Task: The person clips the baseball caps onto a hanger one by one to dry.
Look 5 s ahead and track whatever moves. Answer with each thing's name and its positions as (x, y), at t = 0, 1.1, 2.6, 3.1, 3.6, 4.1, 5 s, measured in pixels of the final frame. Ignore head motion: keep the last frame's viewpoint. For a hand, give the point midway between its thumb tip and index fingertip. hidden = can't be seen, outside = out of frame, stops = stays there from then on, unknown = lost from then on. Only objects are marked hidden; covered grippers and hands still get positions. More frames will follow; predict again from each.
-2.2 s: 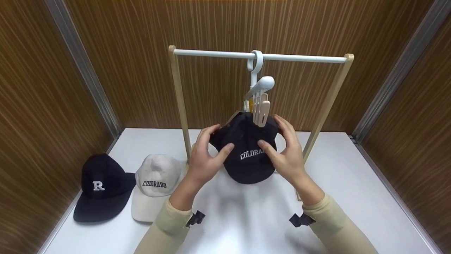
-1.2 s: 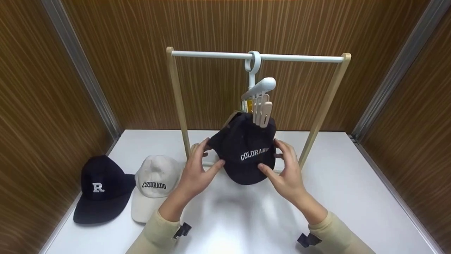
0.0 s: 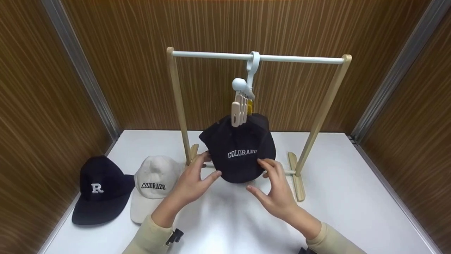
white Colorado baseball cap: (154, 188) (154, 188) (154, 188) (154, 188) (154, 188) (154, 188) (146, 183)
left hand: (221, 160) (199, 154) (163, 148) (160, 151) (160, 153) stops
right hand: (256, 171) (229, 179) (206, 172) (201, 169) (195, 167) (190, 166) (182, 163)

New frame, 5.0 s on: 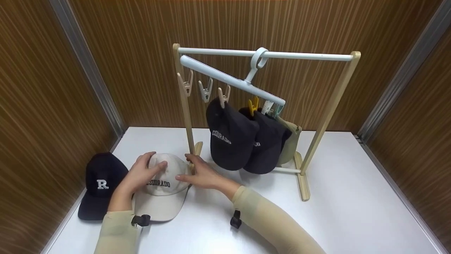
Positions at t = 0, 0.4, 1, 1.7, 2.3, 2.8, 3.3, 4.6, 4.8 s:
white Colorado baseball cap: (163, 186) (158, 183) (153, 182) (149, 178) (145, 172) (141, 167) (129, 153) (115, 146) (114, 145)
left hand: (164, 155) (165, 150) (166, 157) (168, 155) (168, 155) (170, 150) (171, 142) (175, 137) (175, 137)
right hand: (186, 163) (184, 161) (183, 162) (186, 163) (187, 160) (188, 155) (187, 151) (191, 148) (193, 147)

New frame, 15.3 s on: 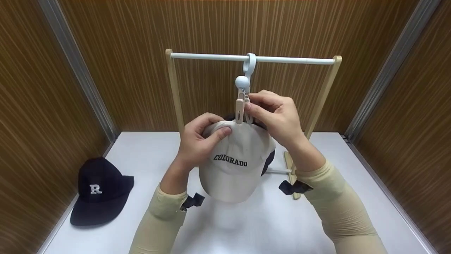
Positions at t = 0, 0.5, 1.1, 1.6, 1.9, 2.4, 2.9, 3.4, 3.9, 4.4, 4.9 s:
white Colorado baseball cap: (232, 162) (233, 161) (233, 160) (234, 158) (236, 156) (238, 156) stops
white hanger with clips: (244, 84) (248, 83) (248, 83) (248, 84) (249, 85) (249, 87) (250, 86) (249, 87) (250, 88) (250, 92) (249, 96)
left hand: (231, 127) (233, 127) (234, 128) (234, 125) (235, 122) (237, 119) (237, 119) (237, 120) (237, 120) (238, 123) (237, 127)
right hand: (247, 102) (251, 99) (249, 99) (249, 100) (249, 101) (249, 101) (250, 102) (250, 104) (250, 105) (253, 110) (253, 119)

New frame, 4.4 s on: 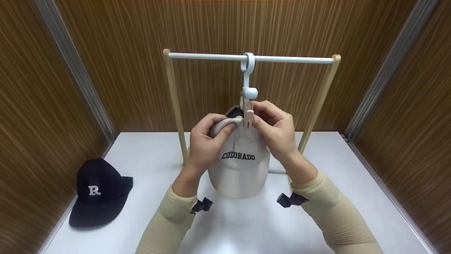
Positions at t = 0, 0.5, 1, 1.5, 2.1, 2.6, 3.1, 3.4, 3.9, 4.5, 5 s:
white hanger with clips: (249, 92) (247, 95) (243, 99) (243, 99) (243, 99) (243, 99) (243, 99) (243, 99) (240, 99) stops
left hand: (237, 123) (236, 127) (235, 131) (227, 136) (223, 142) (219, 147) (219, 148) (219, 148) (217, 152) stops
right hand: (252, 110) (252, 119) (253, 127) (256, 134) (260, 144) (259, 146) (260, 147) (260, 147) (260, 147) (257, 151) (249, 158)

